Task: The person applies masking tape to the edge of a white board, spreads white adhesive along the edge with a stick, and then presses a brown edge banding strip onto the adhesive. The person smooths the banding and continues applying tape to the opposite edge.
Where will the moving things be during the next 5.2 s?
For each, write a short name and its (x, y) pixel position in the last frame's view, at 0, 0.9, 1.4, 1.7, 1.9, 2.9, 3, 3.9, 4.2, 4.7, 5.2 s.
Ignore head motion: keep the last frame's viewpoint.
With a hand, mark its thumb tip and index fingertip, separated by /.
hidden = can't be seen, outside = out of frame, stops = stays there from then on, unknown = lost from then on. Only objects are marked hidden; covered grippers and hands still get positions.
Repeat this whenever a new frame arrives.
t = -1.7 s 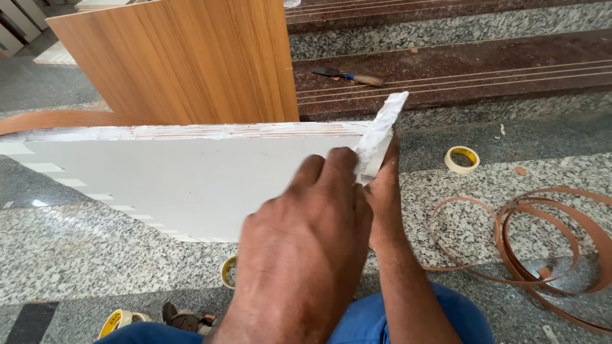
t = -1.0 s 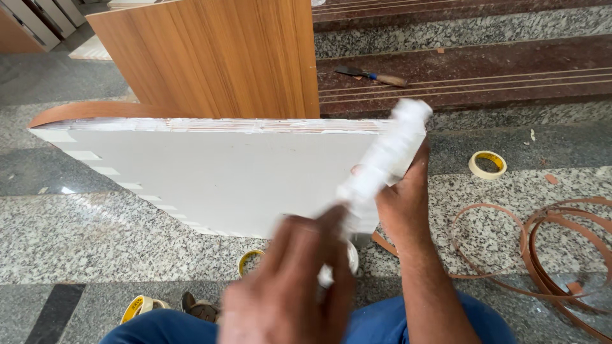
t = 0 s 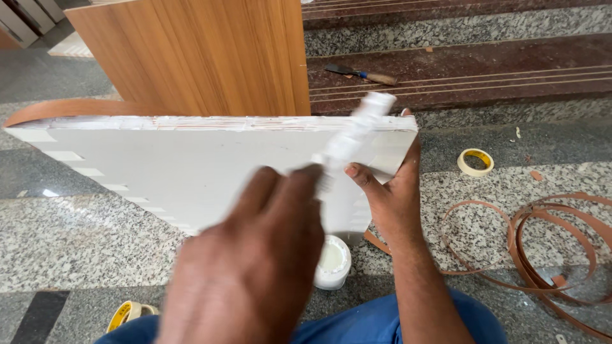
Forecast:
white board: (229, 170) (236, 171) (240, 172) (247, 174) (250, 175) (261, 175) (265, 176) (271, 173) (268, 175) stops
glue spreading stick: (346, 143) (264, 153) (260, 164) (299, 200) (215, 159) (163, 161) (194, 154) (136, 162) (137, 158) (133, 148) (243, 133)
left hand: (304, 211)/(299, 181) (265, 215)/(248, 190) (249, 226)/(265, 207) (261, 266)/(268, 245) (201, 238)/(197, 210) (151, 230)/(147, 204) (183, 216)/(180, 192) (135, 225)/(126, 202) (124, 217)/(117, 188) (124, 201)/(115, 177) (238, 193)/(228, 170)
right hand: (351, 168)/(404, 117) (353, 167)/(411, 114) (356, 167)/(413, 114) (355, 167)/(413, 113) (355, 167)/(412, 113) (361, 165)/(416, 115) (361, 165)/(416, 114) (359, 164)/(415, 115) (361, 165)/(416, 115) (360, 164)/(418, 114) (356, 166)/(411, 112)

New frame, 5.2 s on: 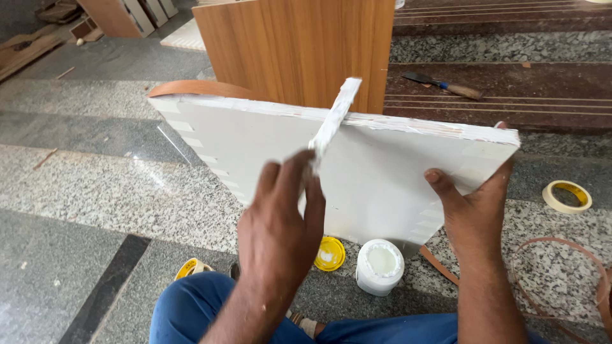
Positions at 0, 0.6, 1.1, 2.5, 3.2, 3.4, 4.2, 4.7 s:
white board: (335, 172) (312, 163) (310, 163) (321, 158) (348, 165) (336, 165) (340, 162) (321, 170)
glue spreading stick: (330, 124) (437, 166) (432, 169) (371, 259) stops
brown edge banding strip: (210, 88) (210, 88) (210, 88) (210, 88) (210, 88) (210, 88) (367, 80) (308, 103)
left hand: (314, 178)/(308, 157) (405, 240)/(403, 200) (390, 230)/(387, 201) (280, 218)/(339, 222) (233, 123)/(180, 102) (236, 123)/(179, 103) (228, 127)/(168, 102) (206, 125)/(181, 115)
right hand: (429, 174)/(499, 128) (422, 170)/(490, 125) (421, 176)/(487, 127) (451, 176)/(505, 133) (425, 84)/(427, 55) (291, 79)/(297, 52) (571, 92)/(551, 50) (567, 147)/(545, 128)

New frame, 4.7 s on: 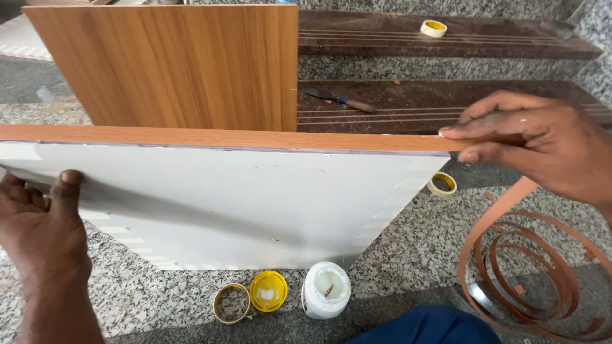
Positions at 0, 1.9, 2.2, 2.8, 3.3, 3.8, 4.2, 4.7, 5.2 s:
white board: (249, 203) (275, 197) (284, 198) (272, 196) (236, 199) (240, 203) (258, 193) (259, 192) (263, 198)
brown edge banding strip: (239, 139) (169, 152) (240, 144) (247, 143) (235, 143) (241, 148) (263, 123) (243, 116) (234, 131)
left hand: (77, 174)/(27, 162) (284, 194)/(260, 116) (68, 161)/(36, 97) (129, 178)/(80, 93) (429, 205)/(421, 126) (362, 188)/(346, 118) (463, 159)/(467, 75) (221, 95)/(199, 29) (205, 112)/(163, 34)

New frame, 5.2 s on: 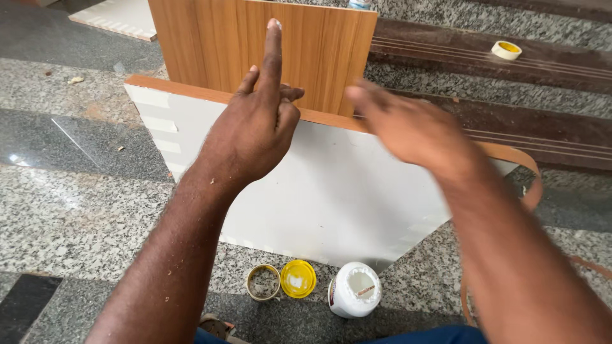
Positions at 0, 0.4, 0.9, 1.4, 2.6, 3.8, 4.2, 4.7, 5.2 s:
white board: (320, 186) (318, 191) (315, 192) (314, 189) (392, 203) (370, 204) (364, 207) (345, 189) (392, 199)
brown edge banding strip: (325, 118) (326, 122) (325, 124) (326, 128) (390, 147) (410, 137) (414, 133) (324, 121) (351, 130)
left hand: (285, 100)/(266, 26) (291, 108)/(274, 33) (285, 109)/(276, 35) (286, 114)/(266, 37) (246, 168)/(215, 136) (220, 159)/(236, 134) (238, 195)/(256, 175) (269, 190)/(310, 168) (366, 168)/(372, 109)
right hand: (360, 93)/(367, 83) (423, 117)/(427, 104) (383, 148)/(396, 116) (546, 180)/(565, 137) (444, 163)/(459, 106) (278, 121)/(285, 100) (272, 102)/(280, 74) (388, 19)/(297, 34) (463, 27)/(334, 15)

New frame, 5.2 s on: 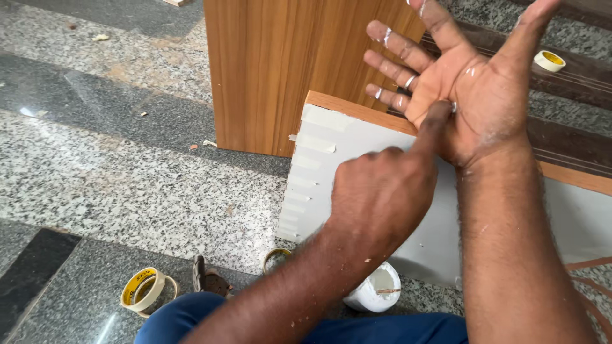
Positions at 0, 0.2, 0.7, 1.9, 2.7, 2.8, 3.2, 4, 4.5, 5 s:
white board: (435, 201) (435, 200) (432, 212) (391, 179) (397, 194) stops
brown edge banding strip: (402, 124) (400, 119) (377, 111) (408, 109) (358, 91) (355, 91) (357, 91) (354, 94) (353, 93) (360, 92)
left hand: (415, 166)/(432, 105) (411, 160)/(425, 98) (544, 101)/(521, 28) (531, 216)/(483, 128) (295, 196)/(263, 144) (292, 196)/(268, 142) (264, 135)/(257, 108) (314, 118)/(329, 88) (314, 113)/(328, 81) (243, 94)/(282, 87)
right hand: (545, 29)/outside (544, 30)/(423, 1) (517, 22)/outside (534, 22)/outside (344, 138)/(349, 53) (345, 138)/(352, 52) (346, 135)/(348, 57) (344, 142)/(346, 70) (343, 142)/(345, 69) (350, 140)/(356, 75)

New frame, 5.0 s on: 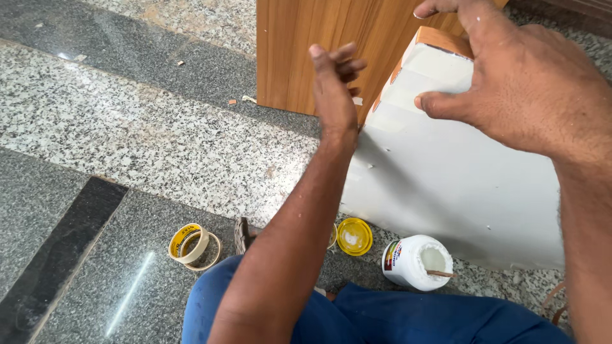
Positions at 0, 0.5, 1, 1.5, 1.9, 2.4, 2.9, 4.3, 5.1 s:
white board: (473, 177) (476, 175) (472, 178) (475, 179) (475, 181) (475, 181) (474, 183) (522, 203) (518, 202)
brown edge banding strip: (449, 43) (442, 36) (445, 41) hidden hidden hidden hidden outside (536, 111)
masking tape roll: (328, 234) (328, 234) (328, 234) (328, 234) (328, 234) (328, 234) (328, 234) (412, 138) (413, 122)
left hand: (300, 42)/(340, 36) (312, 26)/(343, 8) (287, 28)/(311, 20) (302, 73)/(329, 75) (312, 73)/(327, 63) (303, 108)/(317, 105) (309, 116)/(320, 112) (421, 181)/(426, 153) (422, 119)/(419, 150)
right hand: (426, 104)/(446, 21) (422, 105)/(453, 33) (425, 107)/(457, 44) (426, 102)/(464, 59) (429, 103)/(483, 81) (427, 106)/(486, 100) (422, 105)/(476, 111) (442, 106)/(426, 94) (438, 25)/(452, 19)

